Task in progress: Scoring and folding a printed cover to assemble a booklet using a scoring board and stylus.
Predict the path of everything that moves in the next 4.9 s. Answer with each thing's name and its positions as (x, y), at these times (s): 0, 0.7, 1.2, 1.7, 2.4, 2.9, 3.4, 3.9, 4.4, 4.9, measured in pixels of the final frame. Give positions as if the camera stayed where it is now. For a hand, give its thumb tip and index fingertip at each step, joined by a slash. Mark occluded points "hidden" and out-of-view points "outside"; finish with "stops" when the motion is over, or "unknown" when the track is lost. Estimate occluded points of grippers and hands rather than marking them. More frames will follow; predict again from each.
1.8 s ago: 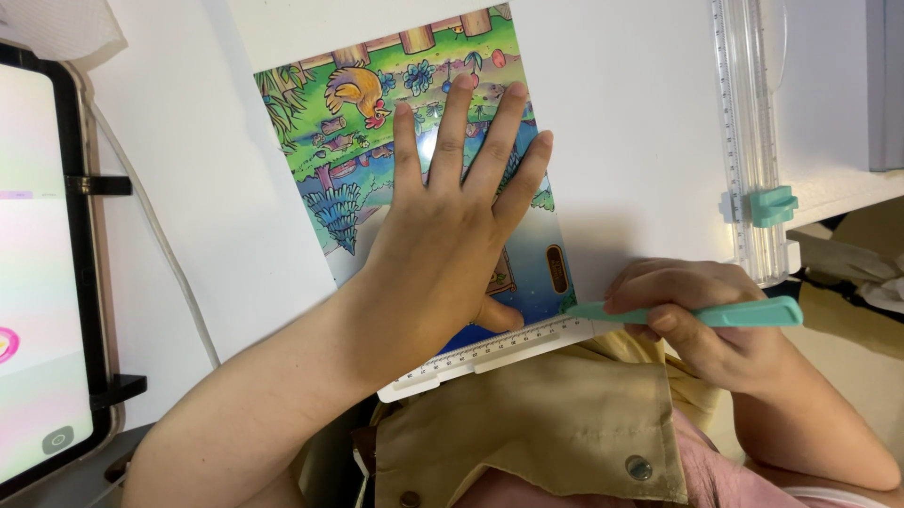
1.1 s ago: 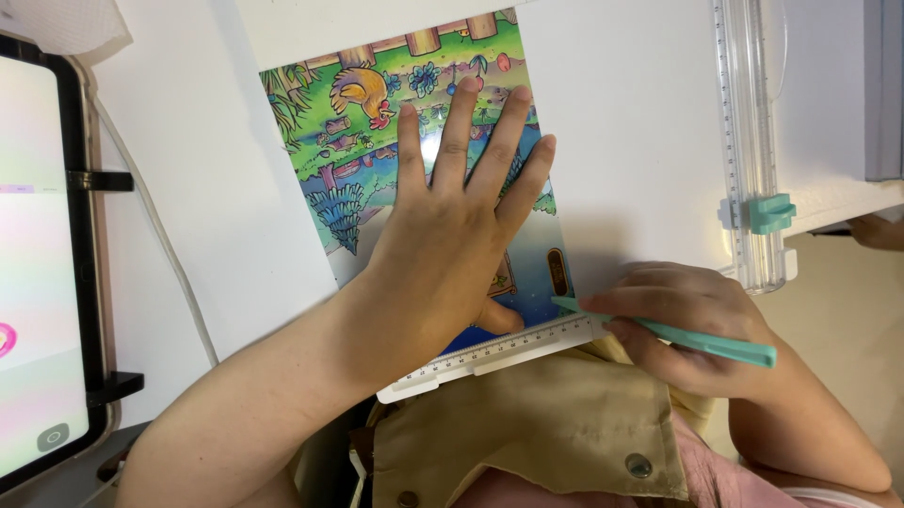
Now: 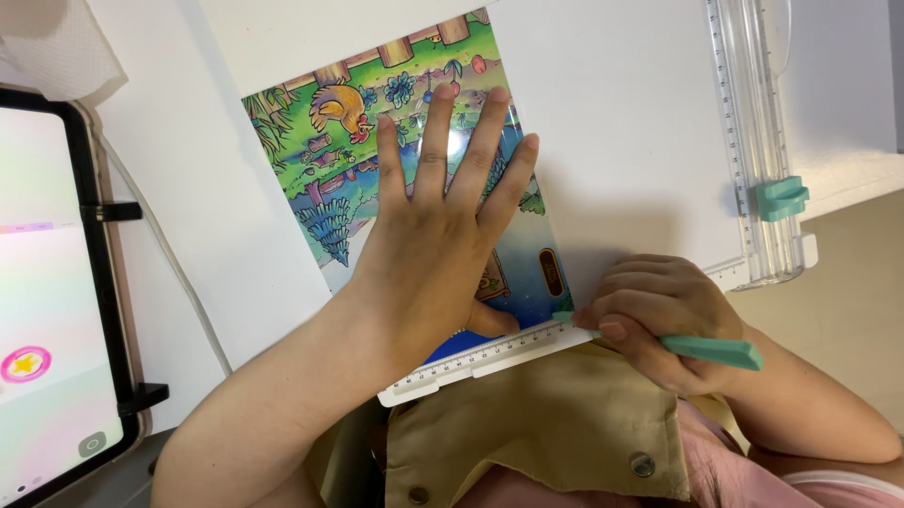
teal scoring stylus: (664, 341) (666, 325) (663, 332) (661, 345) (654, 371) (642, 357) (702, 319) (676, 371) (652, 385) (634, 403)
left hand: (516, 333)/(535, 139) (518, 333)/(537, 137) (519, 334)/(537, 137) (516, 336)/(536, 139) (504, 289)/(537, 140) (512, 325)/(535, 150) stops
right hand: (608, 320)/(583, 325) (613, 311)/(583, 317) (607, 319)/(581, 323) (600, 336)/(579, 330) (582, 344)/(578, 333) (569, 329)/(568, 321) (627, 294)/(601, 300) (715, 434)/(619, 334) (639, 367)/(612, 384) (626, 385)/(606, 402)

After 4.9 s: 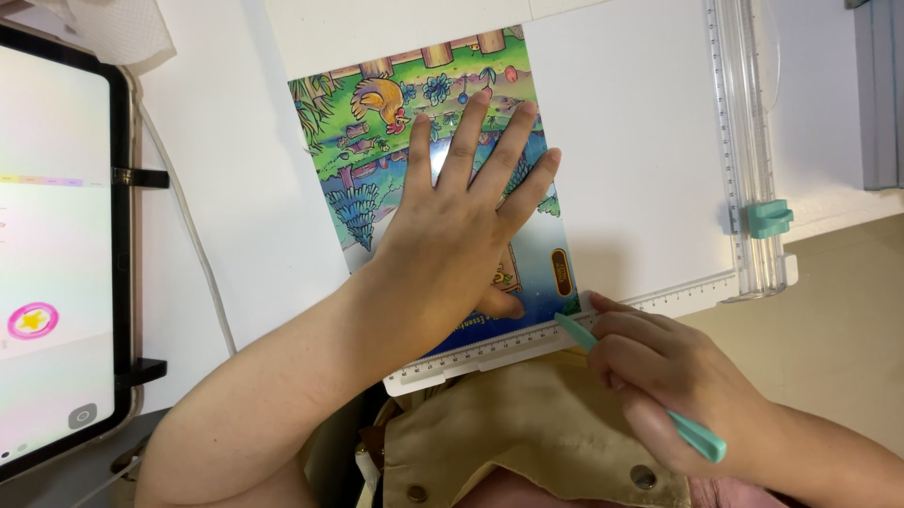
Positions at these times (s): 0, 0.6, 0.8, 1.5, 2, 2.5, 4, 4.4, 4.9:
printed Stardew Valley cover sheet: (552, 168) (550, 166) (551, 165) (553, 163) (555, 166) (556, 168) (548, 178) (570, 186) (567, 182)
teal scoring stylus: (643, 388) (631, 397) (622, 388) (620, 316) (610, 272) (618, 243) (582, 45) outside outside
left hand: (514, 317)/(555, 152) (517, 321)/(555, 154) (518, 322)/(556, 151) (498, 308)/(560, 150) (515, 330)/(524, 125) (518, 332)/(513, 120) (522, 339)/(518, 135) (526, 334)/(525, 130) (534, 225)/(511, 125)
right hand: (637, 370)/(615, 388) (624, 372)/(604, 391) (619, 361)/(593, 375) (621, 286)/(591, 306) (608, 236)/(577, 266) (605, 217)/(573, 235) (546, 37)/(536, 78) (519, 35)/(512, 16) outside

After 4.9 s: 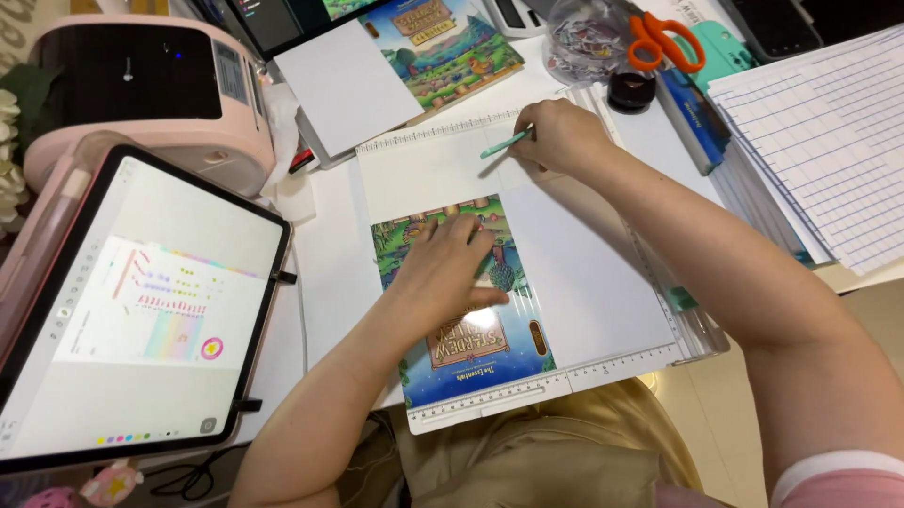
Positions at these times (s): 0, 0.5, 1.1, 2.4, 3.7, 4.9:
printed Stardew Valley cover sheet: (525, 277) (522, 275) (521, 271) (503, 169) (510, 174) (488, 170)
teal scoring stylus: (508, 143) (508, 163) (490, 155) stops
left hand: (507, 303)/(490, 246) (486, 257)/(478, 200) (481, 250)/(470, 174) (439, 198)/(424, 159) (354, 175)/(386, 152) (437, 189)/(418, 163)
right hand: (524, 147)/(522, 138) (530, 160)/(509, 142) (501, 202)/(485, 194) (582, 130)/(568, 100) (630, 134)/(607, 127) (553, 160)/(541, 120)

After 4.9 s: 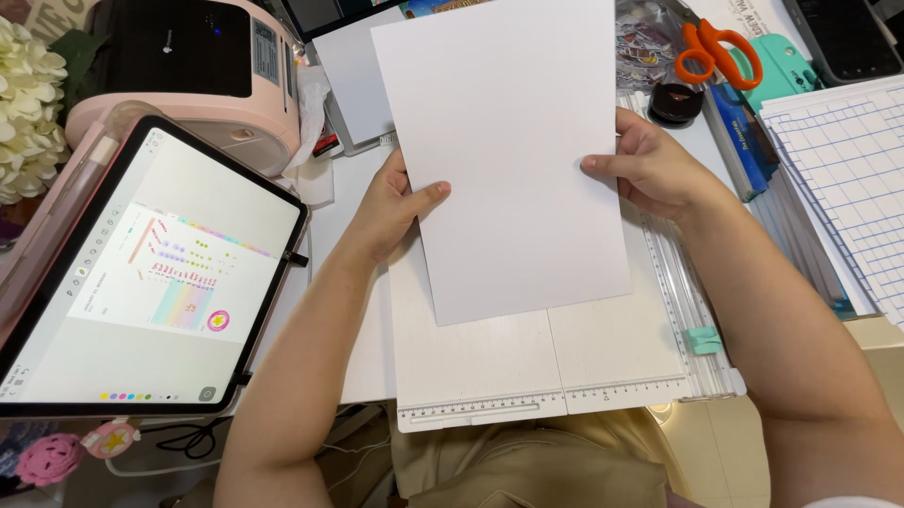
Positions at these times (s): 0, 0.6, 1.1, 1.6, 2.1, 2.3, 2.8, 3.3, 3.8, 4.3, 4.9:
printed Stardew Valley cover sheet: (511, 169) (518, 178) (519, 179) (524, 177) (530, 179) (531, 180) (530, 183) (540, 197) (550, 228) (550, 282) (540, 251)
left hand: (456, 183)/(440, 154) (455, 190)/(440, 161) (453, 195)/(447, 167) (448, 186)/(451, 158) (453, 192)/(470, 182) (454, 195)/(462, 202) (453, 201)/(429, 213) (455, 200)/(453, 200) (444, 218)/(466, 198) (480, 246)/(489, 240) (487, 235)/(447, 232)
right hand: (581, 166)/(575, 122) (584, 172)/(577, 137) (590, 171)/(580, 139) (596, 164)/(582, 122) (605, 162)/(590, 126) (606, 162)/(597, 143) (606, 166)/(599, 143) (602, 165)/(602, 157) (623, 179)/(601, 177) (635, 210)/(596, 224) (619, 149)/(565, 149)

